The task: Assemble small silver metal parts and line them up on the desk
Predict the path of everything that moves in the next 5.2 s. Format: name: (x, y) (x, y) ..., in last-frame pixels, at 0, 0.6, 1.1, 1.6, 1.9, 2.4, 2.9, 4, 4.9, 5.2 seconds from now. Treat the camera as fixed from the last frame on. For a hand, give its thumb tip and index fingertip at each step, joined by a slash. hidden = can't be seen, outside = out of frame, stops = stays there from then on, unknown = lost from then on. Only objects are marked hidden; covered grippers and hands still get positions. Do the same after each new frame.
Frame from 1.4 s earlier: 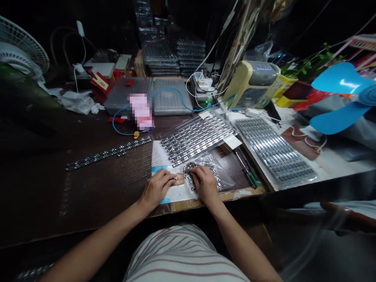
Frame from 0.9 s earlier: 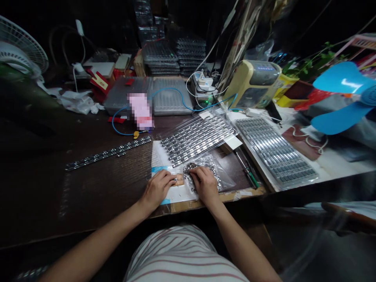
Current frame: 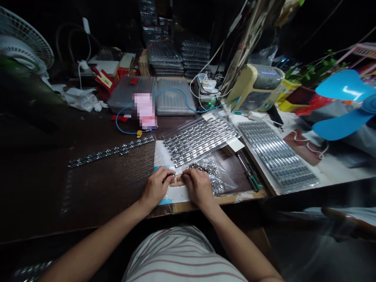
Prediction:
small silver metal part: (175, 175) (183, 177) hidden hidden hidden hidden hidden hidden hidden hidden
small silver metal part: hidden hidden hidden hidden hidden hidden (165, 160) (178, 178) (181, 176) hidden
left hand: (172, 175)/(176, 173) (181, 178)/(184, 176) (184, 181)/(187, 178) (182, 177)/(186, 175) (141, 147)/(141, 146) (166, 140)/(165, 140) (164, 161)/(169, 159) (178, 179)/(179, 177) (181, 176)/(182, 174) (186, 181)/(187, 178)
right hand: (185, 174)/(183, 174) (191, 175)/(191, 171) (196, 174)/(194, 174) (198, 174)/(194, 173) (180, 180)/(181, 180) (179, 180)/(178, 176) (193, 173)/(192, 172) (196, 173)/(192, 170) (189, 174)/(188, 168) (193, 173)/(191, 171)

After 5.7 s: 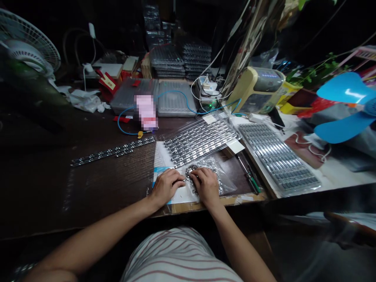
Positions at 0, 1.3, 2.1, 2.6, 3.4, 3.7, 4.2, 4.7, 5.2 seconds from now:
small silver metal part: hidden hidden (171, 174) (177, 179) (174, 175) (174, 174) (176, 169) hidden hidden
left hand: (185, 182)/(187, 181) (142, 143)/(145, 138) (172, 174)/(173, 171) (178, 181)/(178, 179) (173, 174)/(174, 173) (173, 173)/(173, 173) (177, 170)/(177, 168) (185, 181)/(186, 180) (183, 176)/(184, 175)
right hand: (192, 173)/(192, 174) (180, 179)/(178, 173) (192, 176)/(192, 174) (193, 175)/(193, 175) (176, 180)/(177, 179) (181, 180)/(180, 175) (187, 181)/(187, 182) (194, 178)/(194, 179) (197, 178)/(193, 176)

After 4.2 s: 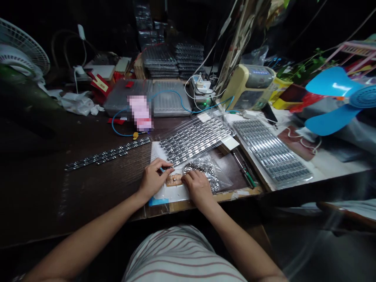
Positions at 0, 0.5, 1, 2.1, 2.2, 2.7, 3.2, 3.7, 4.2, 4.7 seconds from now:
small silver metal part: hidden hidden hidden (160, 141) (157, 146) (174, 179) (175, 179) (170, 174) (178, 175) hidden
left hand: (173, 169)/(173, 168) (182, 180)/(183, 178) (180, 175)/(180, 173) (159, 140)/(160, 139) (157, 147)/(160, 144) (173, 179)/(175, 177) (175, 180)/(177, 178) (169, 174)/(170, 172) (177, 176)/(179, 173) (181, 180)/(183, 178)
right hand: (184, 179)/(184, 181) (191, 176)/(190, 178) (193, 176)/(190, 175) (194, 176)/(194, 172) (193, 175)/(193, 175) (194, 171)/(189, 169) (193, 171)/(189, 170) (175, 178)/(175, 178) (190, 173)/(190, 171) (194, 171)/(193, 172)

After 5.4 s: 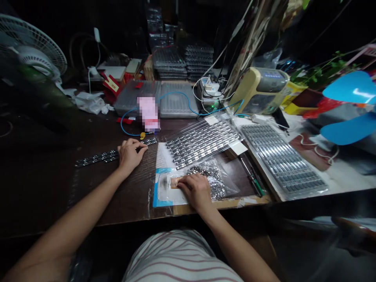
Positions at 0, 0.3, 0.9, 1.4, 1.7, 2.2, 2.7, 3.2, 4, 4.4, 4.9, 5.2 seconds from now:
small silver metal part: hidden hidden (163, 153) (178, 181) (180, 183) (178, 178) (177, 176) (186, 180) hidden hidden (165, 155) (160, 156)
left hand: (145, 146)/(144, 147) (147, 146)/(148, 146) (162, 153)/(167, 151) (178, 181)/(180, 179) (179, 182)/(181, 180) (176, 177)/(178, 176) (176, 177)/(178, 175) (185, 181)/(186, 178) (186, 183)/(187, 182) (186, 183)/(187, 182) (165, 155)/(166, 154) (161, 154)/(160, 154)
right hand: (179, 182)/(180, 182) (177, 181)/(176, 180) (195, 175)/(195, 175) (198, 174)/(194, 172) (197, 174)/(194, 172) (182, 179)/(183, 180) (192, 177)/(192, 169) (199, 175)/(197, 176) (198, 175)/(195, 175) (196, 175)/(194, 176) (191, 177)/(190, 176) (178, 182)/(178, 182)

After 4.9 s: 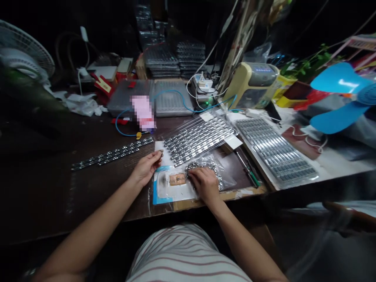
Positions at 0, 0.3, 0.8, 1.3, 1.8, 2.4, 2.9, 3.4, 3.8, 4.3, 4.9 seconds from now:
small silver metal part: hidden hidden hidden (162, 141) (158, 151) (177, 178) (178, 179) (175, 172) (177, 172) (169, 159) (159, 145)
left hand: (162, 153)/(163, 153) (158, 153)/(157, 153) (145, 145)/(145, 146) (162, 141)/(162, 142) (158, 151)/(161, 148) (177, 179)/(179, 176) (177, 178)/(179, 177) (173, 173)/(175, 172) (177, 172)/(178, 171) (184, 179)/(186, 177) (160, 147)/(161, 147)
right hand: (189, 173)/(188, 173) (176, 179)/(176, 179) (188, 176)/(187, 170) (195, 171)/(194, 174) (196, 172)/(193, 173) (196, 171)/(194, 171) (194, 172)/(192, 173) (179, 176)/(178, 171) (191, 173)/(190, 173) (193, 172)/(191, 171) (198, 172)/(191, 167)

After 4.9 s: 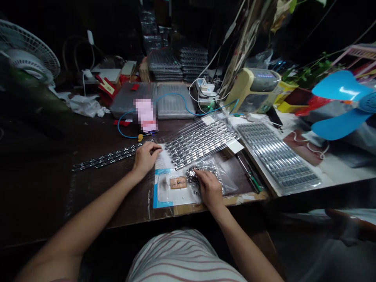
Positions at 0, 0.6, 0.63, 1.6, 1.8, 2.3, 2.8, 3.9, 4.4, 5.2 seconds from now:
small silver metal part: hidden hidden hidden (173, 173) (175, 178) (179, 182) (176, 177) hidden hidden hidden
left hand: (162, 150)/(162, 150) (153, 145)/(154, 145) (156, 144)/(157, 144) (171, 175)/(174, 173) (175, 178)/(177, 176) (178, 183)/(180, 181) (174, 176)/(177, 175) (185, 182)/(187, 180) (185, 183)/(187, 182) (146, 148)/(146, 149)
right hand: (199, 176)/(192, 171) (176, 182)/(176, 182) (176, 182)/(176, 182) (195, 183)/(196, 172) (195, 177)/(195, 176) (197, 173)/(193, 170) (179, 180)/(180, 180) (199, 173)/(195, 171) (198, 173)/(194, 172) (177, 182)/(177, 181)

